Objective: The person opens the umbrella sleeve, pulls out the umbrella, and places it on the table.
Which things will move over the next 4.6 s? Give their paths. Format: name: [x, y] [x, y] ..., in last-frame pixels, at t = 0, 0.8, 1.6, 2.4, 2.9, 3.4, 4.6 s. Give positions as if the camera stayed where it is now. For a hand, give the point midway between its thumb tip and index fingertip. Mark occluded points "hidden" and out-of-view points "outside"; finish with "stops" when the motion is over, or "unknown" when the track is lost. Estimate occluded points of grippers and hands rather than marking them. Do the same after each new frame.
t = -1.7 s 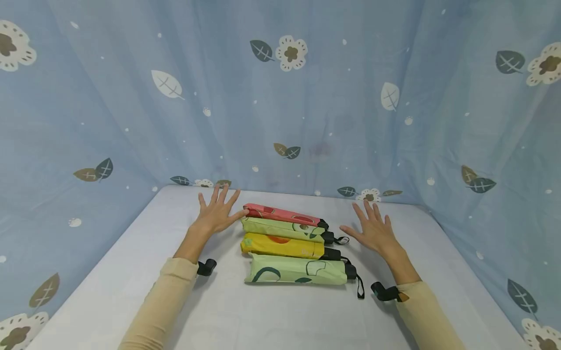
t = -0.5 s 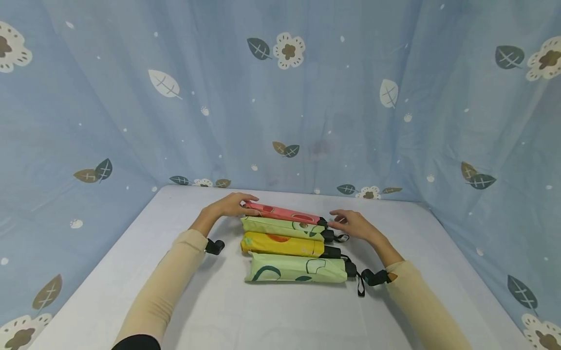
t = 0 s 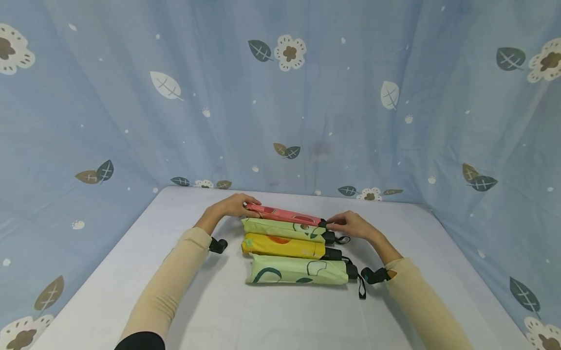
red umbrella sleeve: [283, 215] [284, 215] [285, 215] [290, 208] stops
black folded umbrella with yellow tip: [323, 224] [323, 223] [325, 222] [331, 208] stops
left hand: [257, 211] [258, 212] [261, 213] [266, 207] stops
right hand: [327, 226] [325, 225] [325, 223] [330, 208] stops

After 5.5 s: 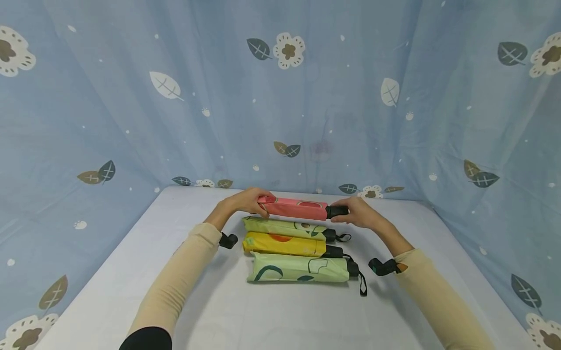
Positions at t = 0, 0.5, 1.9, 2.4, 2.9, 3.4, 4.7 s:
black folded umbrella with yellow tip: [336, 211] [336, 211] [338, 209] [341, 209] [344, 210] [348, 212] [364, 217]
right hand: [330, 216] [329, 215] [340, 210] [348, 211] [357, 212] [366, 215] [393, 221]

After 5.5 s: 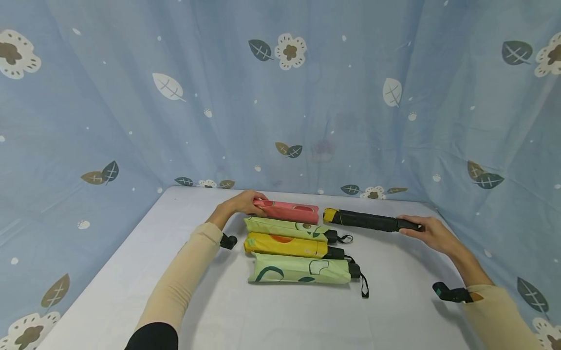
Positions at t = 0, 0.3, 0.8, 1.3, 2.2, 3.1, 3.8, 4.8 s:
left hand: [265, 211] [265, 208] [264, 203] [259, 205] [256, 203] [256, 203] [261, 207] [265, 224]
right hand: [401, 226] [400, 227] [397, 227] [395, 228] [396, 227] [394, 223] [386, 218] [363, 223]

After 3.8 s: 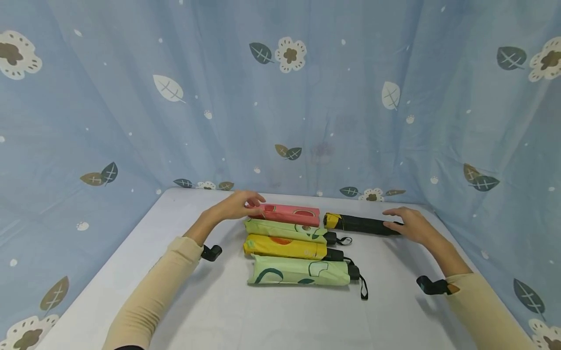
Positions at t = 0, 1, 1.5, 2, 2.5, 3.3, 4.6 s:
black folded umbrella with yellow tip: [331, 238] [331, 238] [331, 238] [331, 238] [331, 238] [331, 237] [337, 229]
left hand: [261, 208] [265, 226] [265, 230] [264, 230] [262, 230] [256, 229] [257, 226]
right hand: [385, 219] [363, 224] [349, 231] [337, 236] [332, 238] [332, 240] [336, 231]

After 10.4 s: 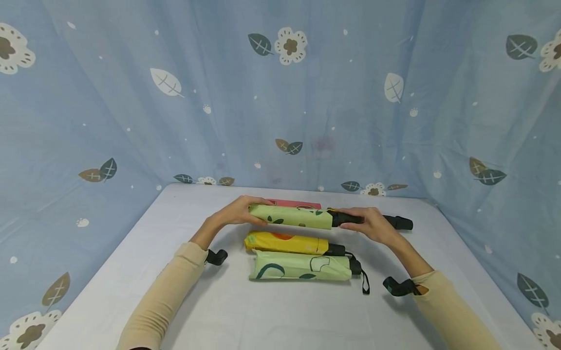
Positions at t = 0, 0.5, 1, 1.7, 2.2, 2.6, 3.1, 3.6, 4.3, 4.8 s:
black folded umbrella with yellow tip: [345, 219] [346, 218] [352, 219] [361, 221] [367, 224] [372, 230] stops
left hand: [268, 217] [263, 215] [261, 215] [259, 214] [260, 215] [260, 216] [260, 217] [259, 216] [260, 221] [252, 218]
right hand: [339, 220] [349, 219] [364, 220] [384, 225] [398, 229] [404, 234] [406, 238] [405, 240] [404, 241] [409, 239]

